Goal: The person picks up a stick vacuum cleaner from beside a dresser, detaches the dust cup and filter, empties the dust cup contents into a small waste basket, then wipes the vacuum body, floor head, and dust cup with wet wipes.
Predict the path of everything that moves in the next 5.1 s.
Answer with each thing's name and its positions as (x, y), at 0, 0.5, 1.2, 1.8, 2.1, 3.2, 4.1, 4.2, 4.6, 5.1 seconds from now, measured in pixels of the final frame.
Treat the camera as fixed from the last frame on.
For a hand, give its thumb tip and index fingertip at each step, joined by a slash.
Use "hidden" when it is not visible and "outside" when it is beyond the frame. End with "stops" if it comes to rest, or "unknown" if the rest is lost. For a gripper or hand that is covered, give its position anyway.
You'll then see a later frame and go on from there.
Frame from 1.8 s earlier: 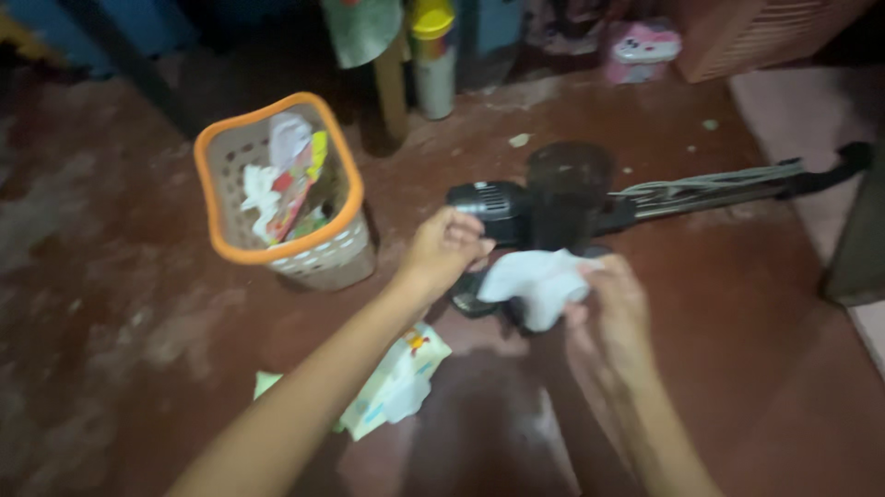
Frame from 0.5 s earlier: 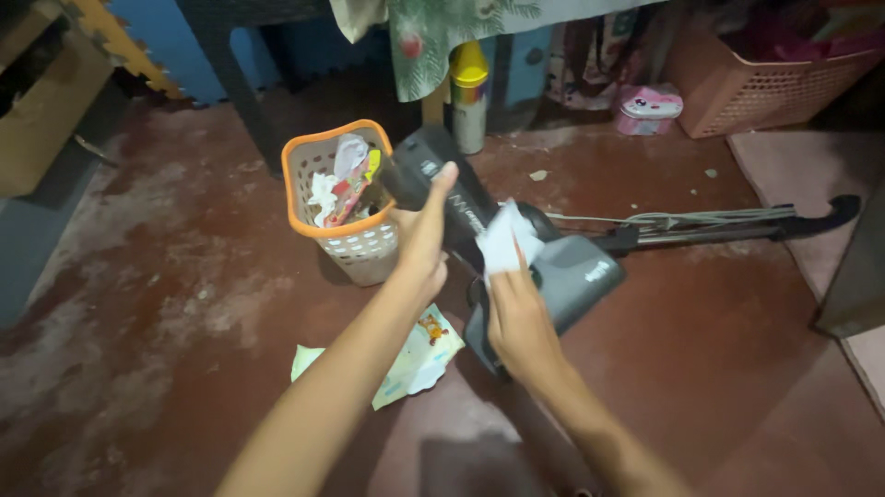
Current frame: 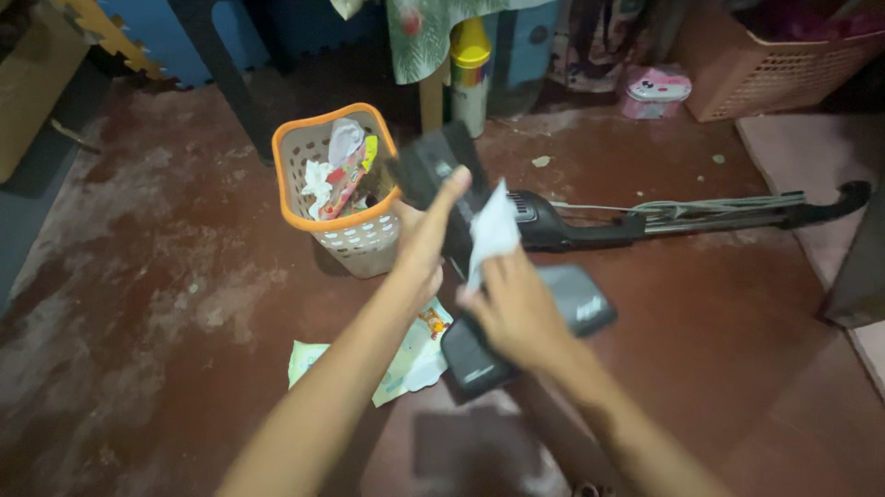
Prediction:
black vacuum dust cup with floor head: (463, 242) (486, 265) (490, 255) (492, 263) (486, 229) (483, 243) (504, 231) (494, 225) (493, 196) (474, 215)
white wet wipe: (492, 231) (499, 159) (516, 162) (520, 172) (527, 277) (496, 313) (573, 262) (576, 248) (604, 225) (547, 308)
left hand: (461, 176)/(422, 175) (463, 189)/(459, 183) (457, 192)/(454, 195) (474, 199)/(461, 188) (481, 168)/(456, 169) (467, 165)/(404, 192) (484, 167)/(432, 184) (476, 166)/(428, 171) (436, 141)/(403, 141) (462, 185)/(416, 169)
right hand: (463, 297)/(480, 241) (479, 214)/(488, 181) (508, 214)/(507, 176) (514, 213)/(527, 166) (530, 304)/(529, 268) (505, 329)/(492, 324) (546, 316)/(556, 277) (544, 310)/(553, 271) (613, 252)/(606, 228) (534, 366)/(546, 321)

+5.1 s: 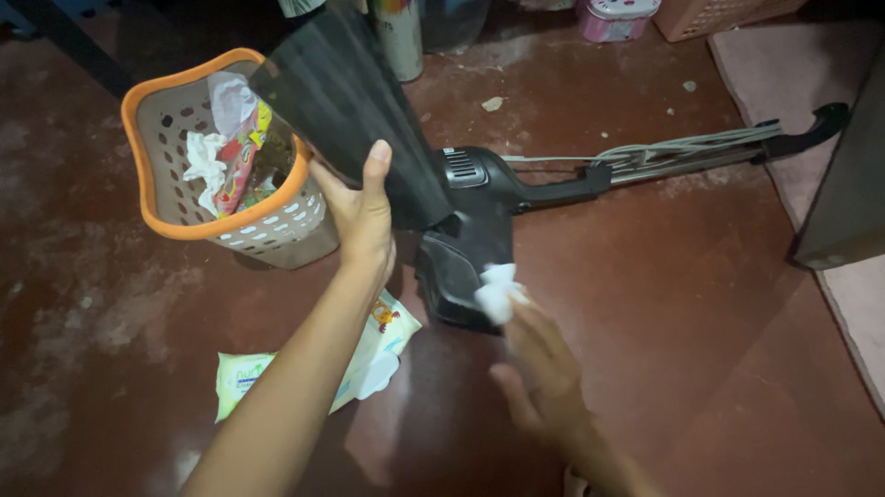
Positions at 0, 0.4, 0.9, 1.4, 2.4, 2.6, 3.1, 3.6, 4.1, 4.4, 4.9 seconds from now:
black vacuum dust cup with floor head: (408, 179) (412, 171) (413, 178) (414, 188) (407, 208) (403, 220) (408, 219) (389, 213) (369, 202) (382, 211) (404, 199)
white wet wipe: (498, 293) (461, 306) (450, 309) (456, 245) (471, 251) (478, 243) (470, 250) (482, 265) (463, 277) (514, 256) (549, 223)
left hand: (380, 148)/(326, 128) (404, 150)/(336, 112) (398, 144)/(308, 108) (400, 155)/(336, 100) (379, 168)/(354, 134) (362, 172)/(359, 141) (374, 167)/(372, 142) (336, 154)/(335, 122) (303, 144)/(317, 129) (319, 152)/(327, 120) (419, 171)/(343, 119)
right hand: (487, 363)/(498, 310) (450, 369)/(467, 289) (451, 375)/(453, 311) (460, 309)/(455, 252) (480, 265)/(475, 247) (489, 266)/(481, 253) (472, 283)/(464, 252) (488, 299)/(478, 264) (452, 320)/(461, 283) (524, 241)/(501, 235) (564, 233)/(555, 216)

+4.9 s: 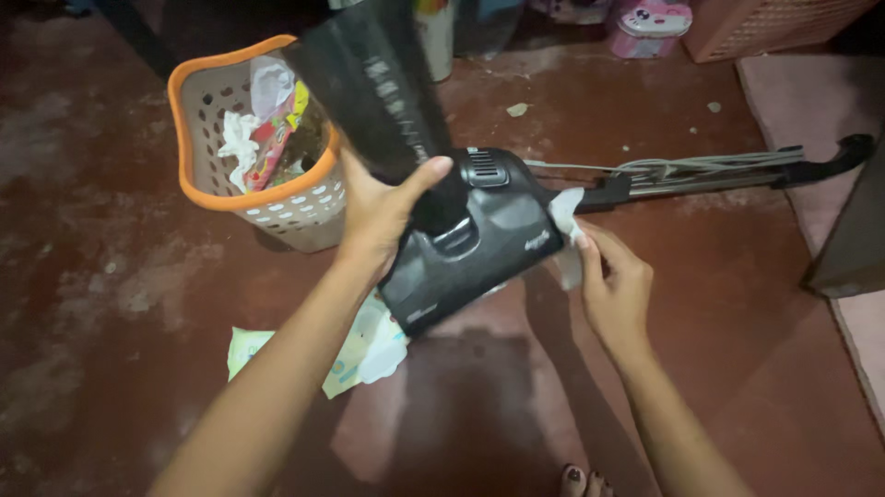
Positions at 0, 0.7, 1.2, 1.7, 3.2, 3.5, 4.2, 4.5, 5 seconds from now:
black vacuum dust cup with floor head: (429, 191) (425, 162) (428, 184) (461, 236) (441, 150) (412, 167) (400, 184) (394, 168) (404, 180)
white wet wipe: (567, 228) (485, 222) (448, 283) (496, 190) (376, 251) (489, 140) (408, 128) (401, 221) (409, 122)
left hand: (447, 163)/(377, 110) (456, 157)/(376, 126) (428, 146)/(363, 133) (448, 172)/(442, 165) (397, 145)/(458, 162) (392, 146)/(450, 156) (396, 163)/(447, 170) (382, 162)/(432, 166) (399, 166)/(445, 172)
right hand: (581, 239)/(573, 221) (469, 261)/(468, 231) (477, 297)/(456, 283) (507, 188)/(511, 165) (444, 257)/(414, 240) (534, 138)/(526, 111) (420, 143)/(409, 116) (419, 251)/(401, 233) (413, 150)/(413, 111)

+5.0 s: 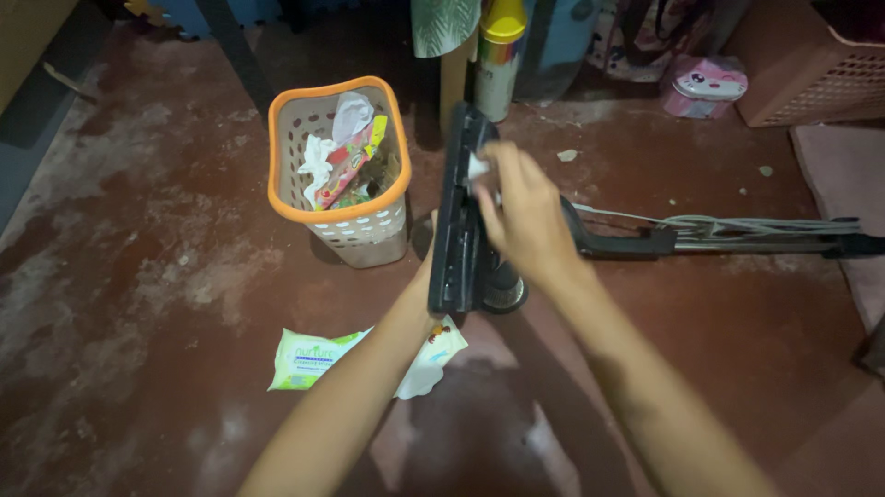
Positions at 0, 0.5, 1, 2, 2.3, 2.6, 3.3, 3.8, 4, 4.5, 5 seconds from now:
black vacuum dust cup with floor head: (459, 214) (447, 204) (440, 217) (441, 263) (451, 255) (452, 255) (449, 248) (468, 241) (463, 240) (459, 221) (458, 227)
white wet wipe: (477, 166) (468, 241) (440, 284) (429, 197) (436, 200) (451, 206) (441, 178) (458, 155) (455, 165) (485, 141) (471, 174)
left hand: (457, 201)/(498, 210) (444, 195)/(483, 200) (438, 205)/(476, 207) (446, 218)/(484, 234) (453, 224)/(487, 248) (453, 241)/(476, 261) (448, 215)/(480, 243) (444, 174)/(479, 228) (470, 205)/(476, 217) (457, 247)/(443, 178) (456, 244)/(450, 177)
right hand: (477, 190)/(483, 157) (484, 245)/(493, 225) (457, 293)/(455, 286) (442, 240)/(437, 215) (451, 231)/(449, 215) (459, 226)/(457, 212) (451, 214)/(436, 190) (475, 191)/(465, 169) (474, 204)/(461, 177) (497, 156)/(491, 139) (488, 181)/(478, 169)

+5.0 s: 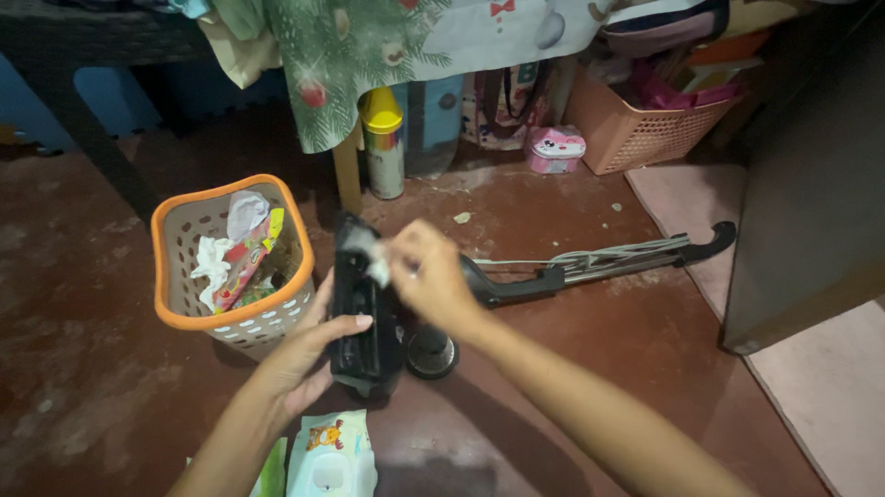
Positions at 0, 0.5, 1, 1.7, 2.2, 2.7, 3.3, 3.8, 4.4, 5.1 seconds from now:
black vacuum dust cup with floor head: (366, 306) (373, 306) (382, 301) (376, 305) (359, 307) (350, 287) (367, 291) (358, 302) (342, 296) (347, 293)
white wet wipe: (371, 255) (390, 228) (389, 220) (396, 216) (367, 258) (347, 321) (340, 350) (394, 255) (383, 310) (402, 312)
left hand: (366, 324)/(353, 260) (375, 323)/(369, 265) (379, 321)/(369, 261) (364, 309)/(365, 259) (337, 277)/(354, 252) (316, 275)/(341, 259) (341, 278)/(357, 254) (324, 286)/(352, 285) (314, 280)/(346, 280) (316, 275)/(347, 277)
right hand: (388, 259)/(377, 250) (412, 238)/(394, 221) (404, 233)/(394, 220) (400, 251)/(393, 231) (379, 286)/(364, 268) (378, 334)/(349, 314) (365, 383)/(346, 368) (412, 278)/(404, 267) (416, 365)/(384, 340) (418, 315)/(403, 297)

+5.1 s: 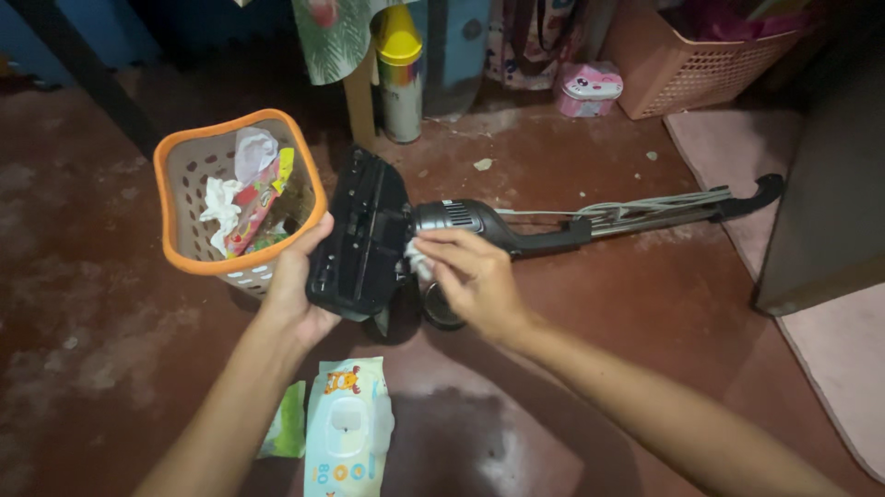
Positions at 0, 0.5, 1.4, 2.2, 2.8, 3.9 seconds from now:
white wet wipe: (419, 260) (406, 268) (436, 193) (413, 262) (412, 292) (402, 278)
right hand: (436, 263)/(420, 244) (412, 296)/(406, 283) (437, 202)/(436, 187) (424, 265)/(421, 253) (423, 297)/(417, 278) (411, 293)/(410, 277)

